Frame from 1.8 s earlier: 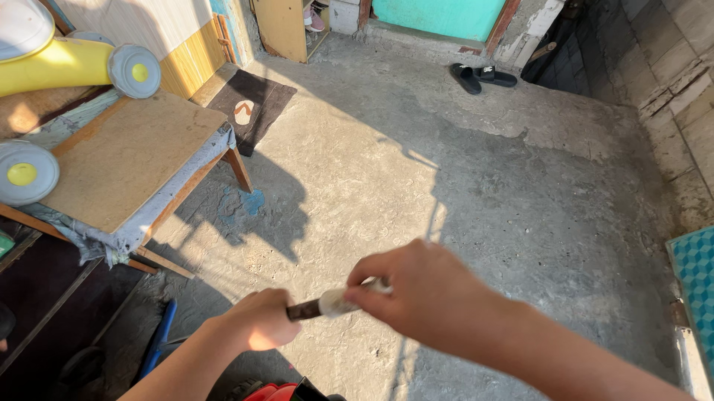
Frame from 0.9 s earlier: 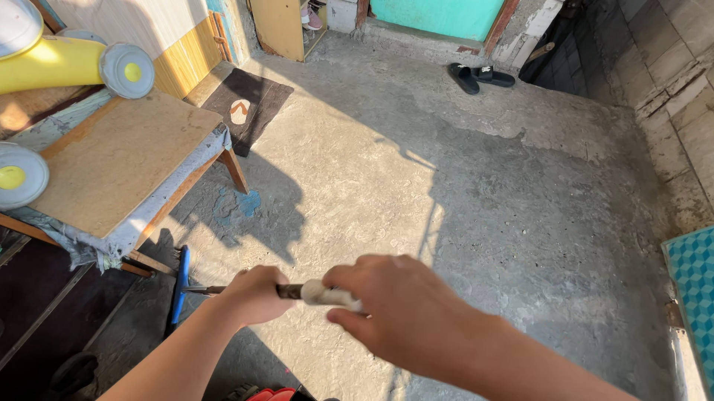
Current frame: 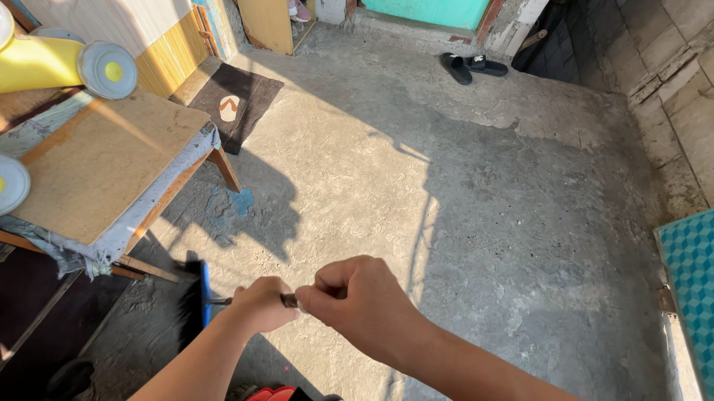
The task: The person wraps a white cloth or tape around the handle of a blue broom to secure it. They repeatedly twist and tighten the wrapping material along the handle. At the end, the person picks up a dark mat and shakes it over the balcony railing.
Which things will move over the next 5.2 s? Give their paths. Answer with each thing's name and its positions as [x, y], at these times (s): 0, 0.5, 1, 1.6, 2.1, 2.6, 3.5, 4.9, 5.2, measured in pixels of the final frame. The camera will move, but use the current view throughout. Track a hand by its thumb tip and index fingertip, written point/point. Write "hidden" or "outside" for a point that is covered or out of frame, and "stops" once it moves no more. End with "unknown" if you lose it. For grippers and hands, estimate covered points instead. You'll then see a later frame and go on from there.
blue broom with brown handle: [287, 300] [370, 213] [307, 278] [283, 325] [336, 266] [343, 262] [367, 268] [482, 295] [551, 251]
left hand: [297, 312]/[285, 317] [388, 232]/[368, 254] [312, 283]/[304, 302] [278, 336]/[271, 344] [331, 278]/[318, 297] [338, 270]/[336, 282] [371, 268]/[368, 285] [465, 295]/[463, 312] [548, 256]/[529, 263]
right hand: [308, 288]/[335, 313] [490, 79]/[516, 147] [324, 260]/[346, 289] [309, 306]/[334, 335] [424, 190]/[445, 227] [359, 245]/[390, 273] [386, 240]/[450, 266] [551, 236]/[611, 266] [647, 194]/[694, 241]

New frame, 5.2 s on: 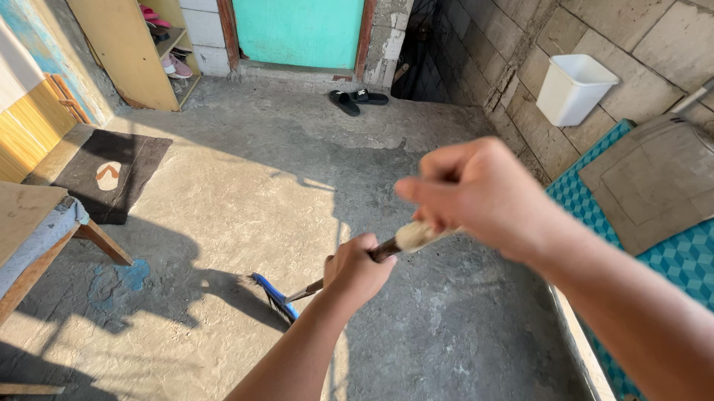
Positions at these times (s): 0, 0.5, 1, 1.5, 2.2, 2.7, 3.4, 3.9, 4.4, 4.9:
blue broom with brown handle: [377, 254] [327, 322] [355, 224] [228, 302] [224, 262] [272, 234] [246, 280] [208, 299] [254, 282] [248, 311]
left hand: [393, 257]/[381, 267] [324, 321]/[331, 328] [361, 235]/[363, 236] [239, 307]/[237, 322] [232, 281]/[234, 291] [281, 245]/[290, 253] [262, 295]/[265, 304] [210, 315]/[220, 323] [270, 286]/[269, 309] [249, 315]/[252, 330]
right hand: [409, 190]/[444, 221] [352, 271]/[384, 288] [411, 116]/[441, 150] [226, 290]/[260, 292] [261, 202]/[279, 217] [278, 214]/[303, 226] [238, 256]/[274, 262] [262, 228]/[277, 242] [246, 246]/[284, 253] [302, 238]/[325, 259]

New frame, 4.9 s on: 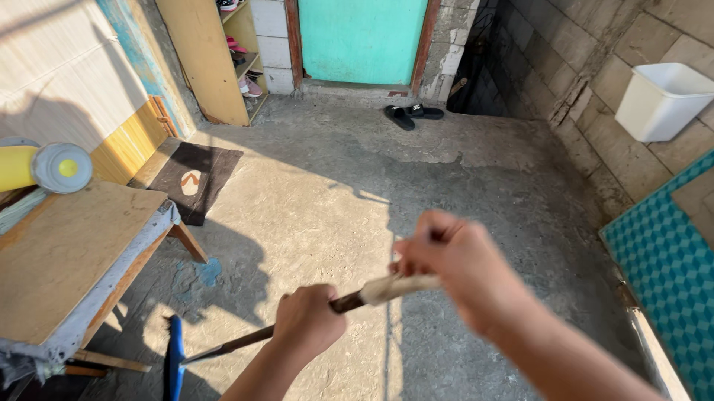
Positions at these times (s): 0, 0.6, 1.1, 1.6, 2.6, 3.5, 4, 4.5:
blue broom with brown handle: [339, 305] [395, 272] [327, 345] [425, 225] [431, 226] [395, 239] [415, 186] [418, 182]
left hand: [332, 309]/[334, 323] [393, 275]/[400, 288] [326, 350]/[334, 358] [432, 228]/[431, 249] [437, 236]/[430, 248] [400, 248]/[403, 253] [412, 199]/[416, 202] [413, 198]/[416, 203]
right hand: [398, 242]/[422, 263] [427, 244]/[462, 260] [353, 306]/[376, 309] [465, 146]/[506, 167] [462, 106]/[523, 121] [447, 136]/[481, 150] [421, 149]/[466, 142] [425, 143]/[467, 130]

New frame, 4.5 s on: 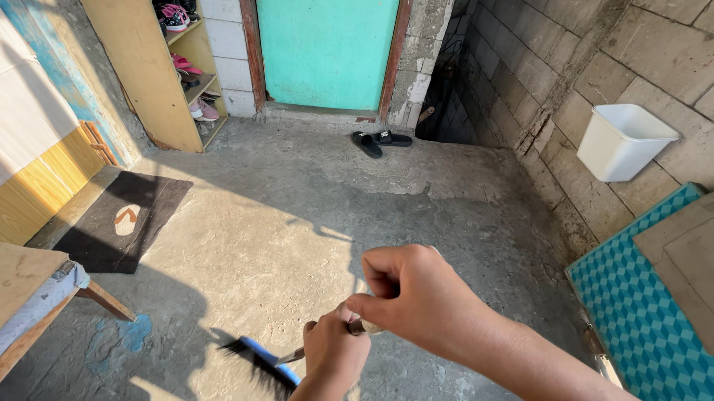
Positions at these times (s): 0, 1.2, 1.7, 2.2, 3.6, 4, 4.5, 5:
blue broom with brown handle: [355, 326] [139, 300] [71, 356] [144, 371] [164, 375] outside [163, 359] [122, 389]
left hand: [357, 322]/[362, 325] [182, 307]/[179, 314] [127, 356]/[136, 353] [147, 373]/[150, 379] [174, 380]/[177, 386] outside [171, 370]/[169, 377] outside
right hand: [352, 306]/[404, 301] [139, 206]/[156, 223] [1, 332]/[45, 334] [192, 333]/[210, 350] [220, 321]/[226, 347] outside [232, 301]/[239, 318] [145, 357]/[162, 367]

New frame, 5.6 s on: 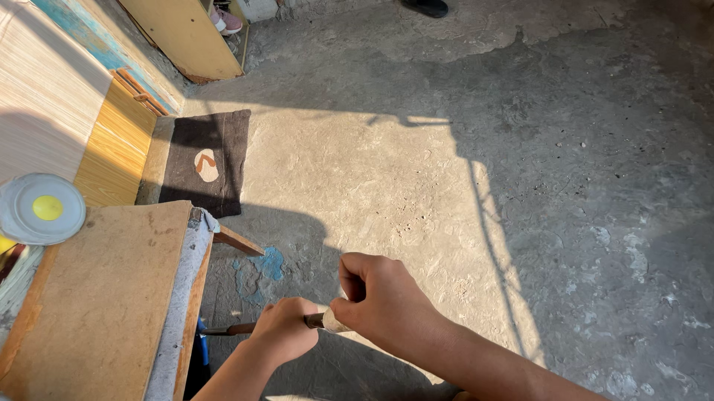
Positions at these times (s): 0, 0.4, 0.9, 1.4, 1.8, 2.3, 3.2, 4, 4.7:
blue broom with brown handle: [311, 321] [376, 244] [359, 280] [306, 313] [374, 284] [283, 344] [319, 321] [375, 292] [389, 258]
left hand: [313, 320]/[315, 332] [364, 253]/[369, 267] [352, 289]/[355, 305] [311, 323]/[305, 329] [363, 299]/[366, 307] [288, 351]/[280, 355] [310, 324]/[315, 337] [370, 301]/[366, 311] [390, 268]/[390, 274]
right hand: [338, 299]/[364, 295] [445, 145]/[485, 164] [393, 244]/[431, 248] [347, 281]/[364, 281] [419, 244]/[455, 253] [304, 331]/[325, 325] [346, 305]/[365, 300] [417, 257]/[440, 247] [417, 182]/[463, 171]

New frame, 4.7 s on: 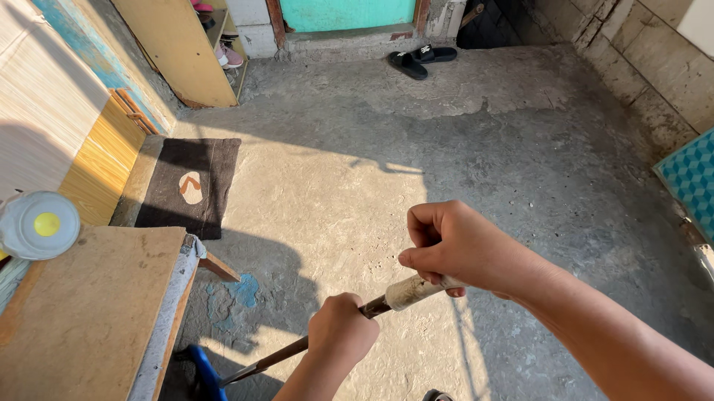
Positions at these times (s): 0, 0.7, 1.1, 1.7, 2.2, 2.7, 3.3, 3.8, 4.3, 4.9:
blue broom with brown handle: [368, 310] [364, 326] [418, 249] [390, 268] [322, 332] [327, 338] [440, 225] [355, 288] [341, 338] [376, 291]
left hand: [366, 317]/[366, 322] [366, 327]/[362, 335] [413, 262]/[409, 274] [378, 274]/[378, 284] [321, 331]/[323, 336] [327, 339]/[331, 347] [426, 245]/[424, 257] [360, 285]/[364, 298] [345, 336]/[349, 345] [377, 298]/[367, 304]
right hand: [395, 254]/[429, 251] [389, 270]/[420, 268] [474, 137]/[518, 150] [444, 196]/[480, 205] [348, 312]/[371, 310] [356, 308]/[382, 303] [554, 55]/[585, 81] [364, 249]/[413, 246] [347, 284]/[396, 280] [389, 170]/[433, 178]

